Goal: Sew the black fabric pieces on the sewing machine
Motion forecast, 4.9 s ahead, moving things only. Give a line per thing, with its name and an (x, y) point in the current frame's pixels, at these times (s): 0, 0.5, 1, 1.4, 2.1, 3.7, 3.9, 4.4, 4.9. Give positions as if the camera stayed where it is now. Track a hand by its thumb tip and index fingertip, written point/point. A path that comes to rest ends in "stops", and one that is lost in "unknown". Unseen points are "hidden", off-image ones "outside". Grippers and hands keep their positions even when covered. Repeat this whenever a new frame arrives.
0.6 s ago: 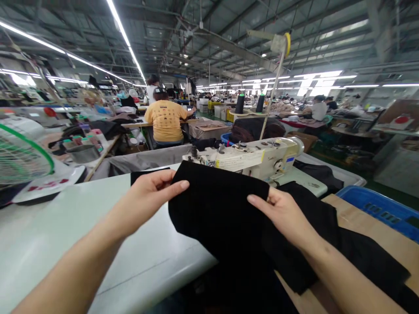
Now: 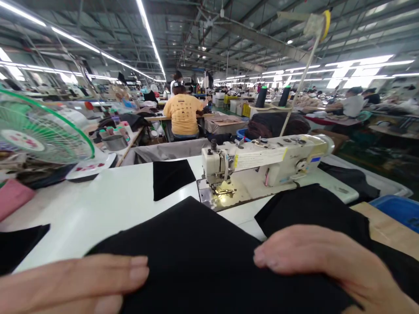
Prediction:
black fabric piece: (200, 262) (190, 237) (194, 242) (193, 230) (203, 227) (187, 228) (184, 244) (194, 235) (195, 232)
right hand: (298, 293)/(277, 267) (243, 224)/(234, 226) (229, 225)/(242, 233) (218, 206)/(214, 208) (237, 199)/(235, 198) (232, 235)/(230, 223) (224, 257)/(222, 260) (233, 243)/(228, 248) (233, 244)/(226, 248)

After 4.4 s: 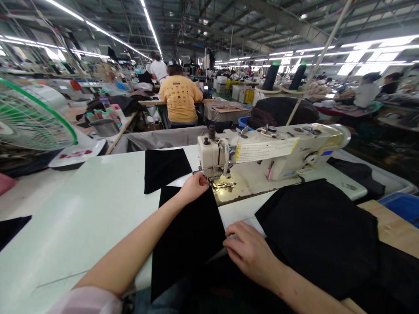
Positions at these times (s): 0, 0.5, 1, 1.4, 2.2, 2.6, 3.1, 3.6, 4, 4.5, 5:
black fabric piece: (187, 235) (187, 231) (188, 217) (185, 193) (172, 172) (163, 167) stops
black fabric piece: (318, 231) (318, 231) (318, 231) (318, 231) (318, 231) (315, 228) (367, 244) hidden hidden hidden (182, 276)
left hand: (205, 188)/(205, 185) (206, 185)/(207, 180) (214, 254)/(226, 241) (211, 219)/(216, 210) (193, 184)/(193, 173) (188, 188)/(190, 183) (213, 213)/(227, 206) (306, 252)/(288, 231) (208, 185)/(202, 180) unknown
right hand: (230, 245)/(224, 250) (230, 245)/(222, 250) (229, 243)/(218, 239) (221, 212)/(214, 211) (279, 225)/(277, 216) (297, 254)/(299, 260) (361, 221)/(361, 221) (320, 271)/(309, 264) (288, 186)/(286, 184) unknown

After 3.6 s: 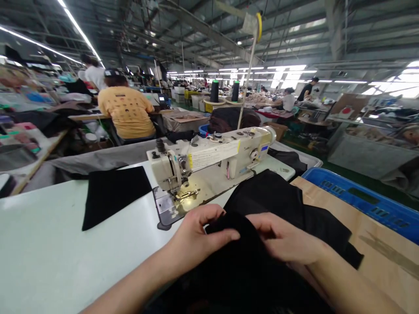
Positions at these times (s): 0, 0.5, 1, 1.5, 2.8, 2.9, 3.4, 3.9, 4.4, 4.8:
black fabric piece: (236, 262) (179, 238) hidden (131, 297) (136, 261) (136, 261) (139, 253) (156, 235) (100, 293) (146, 274)
left hand: (240, 234)/(231, 222) (142, 203)/(142, 199) unknown
right hand: (248, 244)/(246, 243) (223, 185)/(225, 183) (244, 232)/(229, 217) (193, 244)/(200, 256) (204, 205)/(204, 201) (204, 204)/(205, 198) (202, 204)/(205, 200) (202, 200)/(207, 197) (187, 275)/(184, 267) (199, 259)/(194, 268)

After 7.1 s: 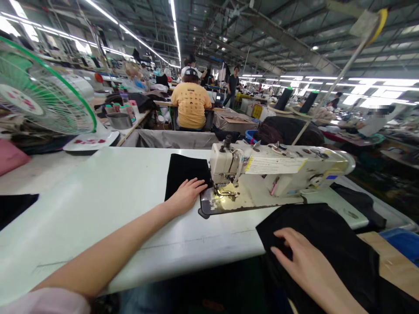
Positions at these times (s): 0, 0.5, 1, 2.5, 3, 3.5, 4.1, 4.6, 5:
black fabric piece: (187, 173) (175, 164) stops
black fabric piece: (318, 244) (325, 249) (369, 242) (217, 179) (203, 263) (187, 230) (194, 239) (198, 239) (215, 230)
left hand: (196, 191)/(207, 185) (196, 196)/(203, 196) (201, 198)/(211, 194) unknown
right hand: (277, 248)/(274, 240) (301, 272)/(300, 279) (385, 234)/(377, 237) (316, 192)/(311, 182) (242, 270)/(236, 276) (213, 208)/(213, 208) (246, 213)/(243, 209) (251, 210)/(250, 208) (253, 209)/(252, 208)

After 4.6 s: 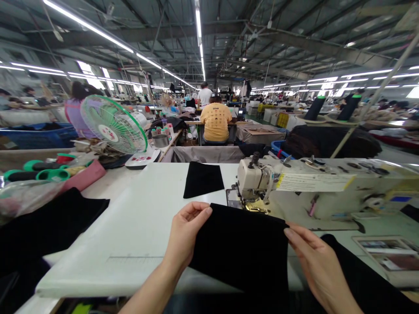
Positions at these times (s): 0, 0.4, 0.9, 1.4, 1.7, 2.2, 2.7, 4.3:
black fabric piece: (239, 249) (238, 244) (236, 249) (212, 266) (218, 264) (219, 245) (220, 223) (210, 208)
left hand: (213, 209)/(209, 209) (212, 209)/(203, 207) (214, 214)/(201, 208) (235, 204)/(237, 205) (238, 209)/(238, 210) (240, 202)/(241, 200) (246, 266)/(257, 260) (236, 247)/(240, 236)
right hand: (286, 229)/(285, 227) (288, 228)/(287, 227) (291, 225)/(296, 226) (258, 290)/(259, 293) (271, 290)/(262, 293) (267, 278)/(259, 278) (263, 266)/(252, 256) (260, 252)/(250, 241)

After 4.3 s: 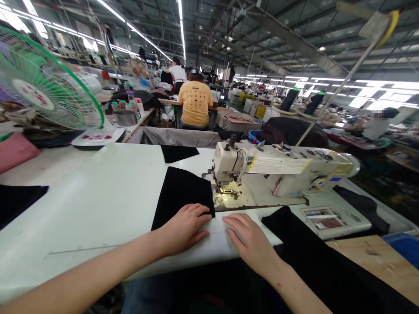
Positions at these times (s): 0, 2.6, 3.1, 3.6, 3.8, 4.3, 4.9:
metal bobbin case with bobbin: hidden hidden hidden (219, 283) (226, 240) (237, 231) (228, 227)

